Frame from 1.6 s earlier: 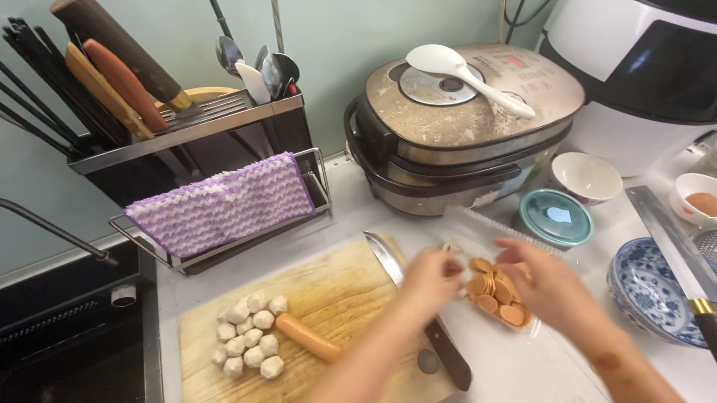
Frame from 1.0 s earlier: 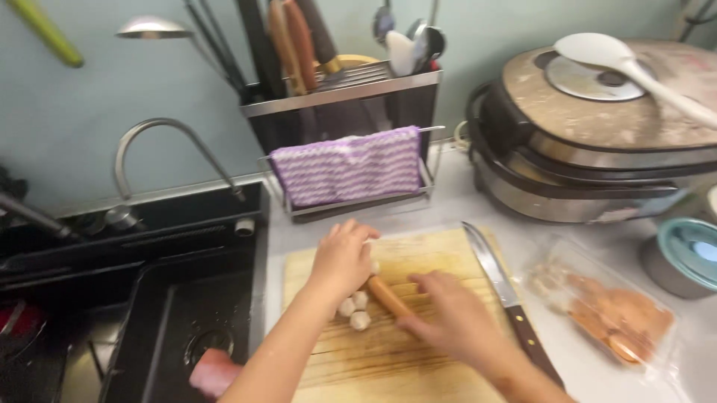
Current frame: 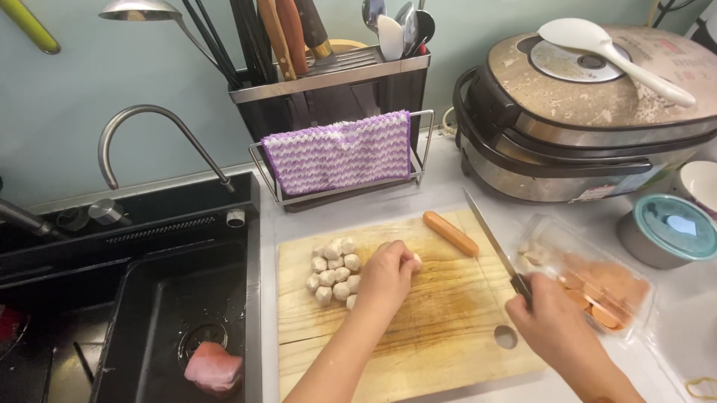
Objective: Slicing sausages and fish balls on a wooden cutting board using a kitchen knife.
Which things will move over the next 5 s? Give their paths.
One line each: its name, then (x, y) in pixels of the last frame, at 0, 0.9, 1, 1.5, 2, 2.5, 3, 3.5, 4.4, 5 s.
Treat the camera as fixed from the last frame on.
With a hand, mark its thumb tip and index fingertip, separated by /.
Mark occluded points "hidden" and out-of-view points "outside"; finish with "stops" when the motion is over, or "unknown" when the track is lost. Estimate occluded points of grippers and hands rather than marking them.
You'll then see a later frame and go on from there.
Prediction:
kitchen knife with dark wooden handle: (509, 268) (432, 286) (430, 286) (441, 292) (422, 293) (476, 297) (470, 303) (482, 312) (474, 283) (457, 293)
white fish ball: (414, 261) (411, 257) (410, 257) (439, 269) (439, 269) (439, 271) (441, 272) (429, 259) (447, 261) (447, 261)
white fish ball: hidden hidden hidden (404, 259) (399, 267) hidden hidden hidden (445, 273) (445, 273)
left hand: (415, 264)/(405, 262) (410, 258)/(404, 262) (408, 257)/(402, 260) (394, 254)/(390, 252) (394, 261)/(390, 260) (424, 261)/(419, 256) (441, 276)/(432, 270) (428, 261)/(421, 255) (396, 249)/(400, 236) (347, 252)/(361, 237)
right hand: (514, 300)/(525, 290) (434, 305)/(450, 310) (433, 304)/(449, 311) (448, 320)/(467, 327) (430, 314)/(447, 316) (482, 324)/(497, 339) (472, 326)/(492, 334) (493, 340)/(508, 340) (473, 297)/(489, 317) (461, 309)/(472, 327)

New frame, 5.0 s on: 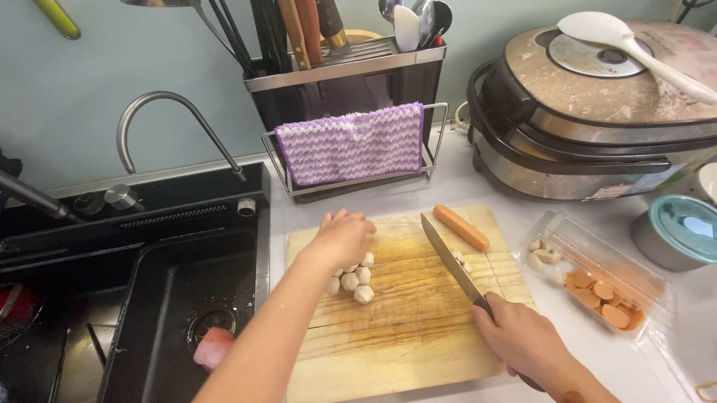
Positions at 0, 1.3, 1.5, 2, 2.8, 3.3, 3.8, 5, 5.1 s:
kitchen knife with dark wooden handle: (473, 291) (474, 290) (476, 290) (479, 289) (448, 288) (446, 300) (442, 296) (459, 286) (458, 287)
white fish ball: hidden hidden hidden (431, 260) (433, 266) (457, 262) stops
white fish ball: hidden hidden hidden (366, 258) (366, 258) (366, 258) (408, 263) (432, 258) (432, 258)
left hand: (360, 245)/(374, 231) (356, 232)/(357, 217) (350, 232)/(356, 213) (437, 266)/(433, 252) (419, 256)/(411, 260) (409, 253)/(403, 252) (403, 255)/(399, 256) (428, 255)/(421, 258) (430, 255)/(422, 260)
right hand: (476, 308)/(486, 326) (478, 307)/(490, 328) (480, 306)/(491, 326) (483, 305)/(493, 323) (456, 314)/(475, 321) (454, 324)/(470, 330) (448, 317)/(467, 323) (463, 314)/(481, 321) (460, 314)/(479, 318)

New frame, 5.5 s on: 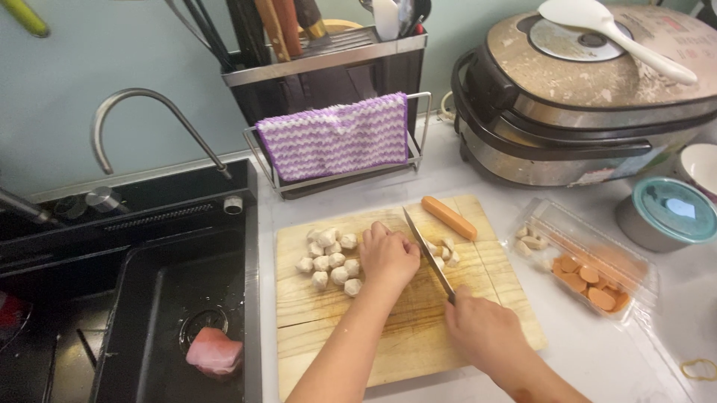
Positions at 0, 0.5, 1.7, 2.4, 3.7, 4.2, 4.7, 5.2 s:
kitchen knife with dark wooden handle: (441, 279) (459, 295) (463, 265) (447, 267) (438, 270) (455, 261) (441, 277) (433, 277)
white fish ball: (449, 245) (449, 245) (407, 237) hidden hidden hidden hidden hidden
white fish ball: (453, 257) (453, 257) (406, 248) hidden hidden hidden hidden hidden
white fish ball: (438, 253) (438, 253) (409, 236) hidden hidden hidden hidden hidden
white fish ball: hidden hidden hidden hidden hidden (389, 237) (413, 254) (414, 246)
left hand: (415, 248)/(407, 253) (415, 246)/(408, 238) (399, 223)/(413, 219) (422, 210)/(421, 206) (383, 232)/(388, 223) (393, 241)/(393, 233) (412, 251)/(402, 254) (412, 248)/(408, 252)
right hand: (449, 304)/(467, 309) (462, 307)/(479, 323) (463, 280)/(465, 296) (457, 285)/(459, 271) (454, 297)/(468, 262) (463, 286)/(469, 282) (453, 310)/(466, 297) (440, 301)/(456, 302)

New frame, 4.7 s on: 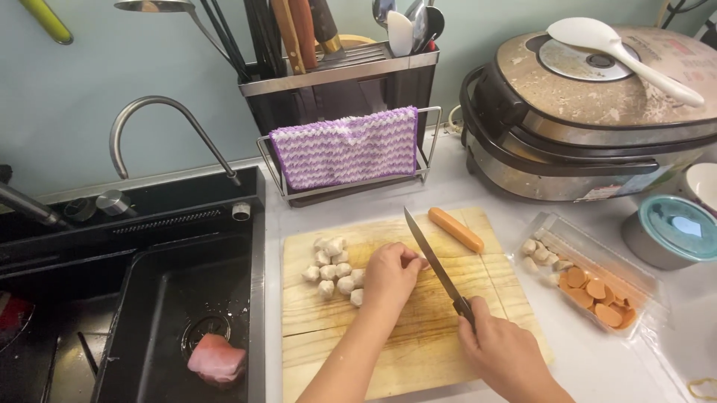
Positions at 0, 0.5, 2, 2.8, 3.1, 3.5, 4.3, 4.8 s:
kitchen knife with dark wooden handle: (450, 288) (442, 288) (447, 309) (459, 294) (456, 291) (492, 294) (454, 282) (460, 286)
white fish ball: (422, 264) (423, 256) (431, 258) (432, 255) (433, 254) (424, 255) (409, 258) hidden
left hand: (421, 261)/(412, 263) (422, 258)/(417, 261) (406, 259)/(402, 256) (429, 257)/(421, 258) (432, 269)/(423, 260) (457, 278)/(433, 244) (416, 231)/(422, 233) (451, 224)/(448, 217)
right hand: (462, 322)/(475, 309) (449, 312)/(465, 314) (462, 338)/(476, 336) (467, 324)/(485, 327) (467, 321)/(482, 323) (495, 317)/(505, 334) (460, 297)/(457, 311) (465, 305)/(459, 318)

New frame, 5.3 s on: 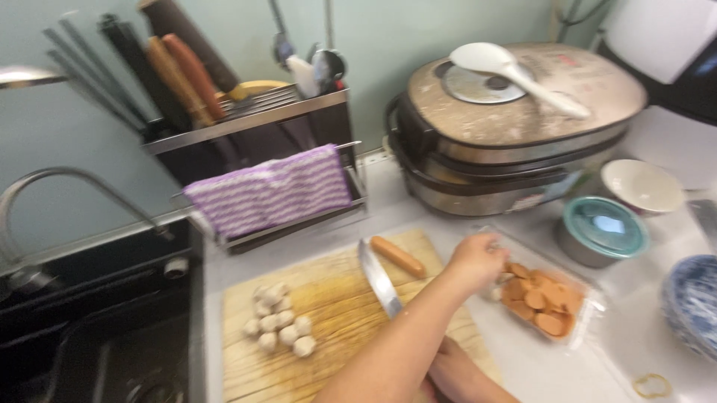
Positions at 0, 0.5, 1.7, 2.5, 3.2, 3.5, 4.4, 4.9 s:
kitchen knife with dark wooden handle: (397, 313) (413, 312) (408, 311) (406, 312) (398, 310) (406, 322) (392, 314) (409, 322)
white fish ball: hidden hidden (355, 282) (370, 281) (372, 280) (376, 277) (384, 266) (384, 266)
left hand: (506, 251)/(498, 238) (283, 297)/(280, 274) (360, 291)/(346, 270) (375, 286)/(362, 278) (374, 280)/(367, 285) (364, 282)/(359, 277) (368, 286)/(356, 291) (359, 277)/(354, 269)
right hand: (407, 344)/(397, 335) (414, 330)/(419, 345) (406, 330)/(416, 347) (416, 344)/(434, 343) (409, 340)/(425, 340) (416, 351)/(433, 346) (402, 342)/(419, 342) (424, 356)/(441, 355)

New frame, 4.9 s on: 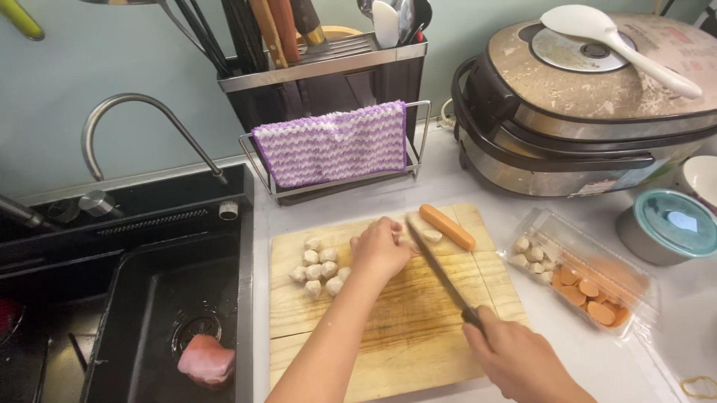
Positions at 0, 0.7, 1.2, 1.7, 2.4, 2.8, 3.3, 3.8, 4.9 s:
kitchen knife with dark wooden handle: (454, 293) (460, 277) (481, 297) (495, 267) (575, 220) (480, 260) (434, 288) (436, 288) (420, 297)
white fish ball: hidden (370, 260) (370, 260) (370, 260) (370, 260) (377, 253) (401, 267) (399, 265) (396, 264)
left hand: (405, 243)/(399, 235) (433, 245)/(419, 246) (418, 236)/(411, 238) (449, 252)/(440, 234) (548, 249)/(547, 241) (382, 258)/(381, 250) (398, 264)/(390, 264) (399, 264)/(394, 273) (397, 277)/(385, 280)
right hand: (467, 327)/(483, 330) (471, 306)/(488, 302) (491, 328)/(505, 327) (491, 285)/(507, 307) (577, 250)/(596, 254) (481, 283)/(485, 287) (447, 320)/(459, 317) (444, 318)/(458, 314) (428, 323)/(445, 326)

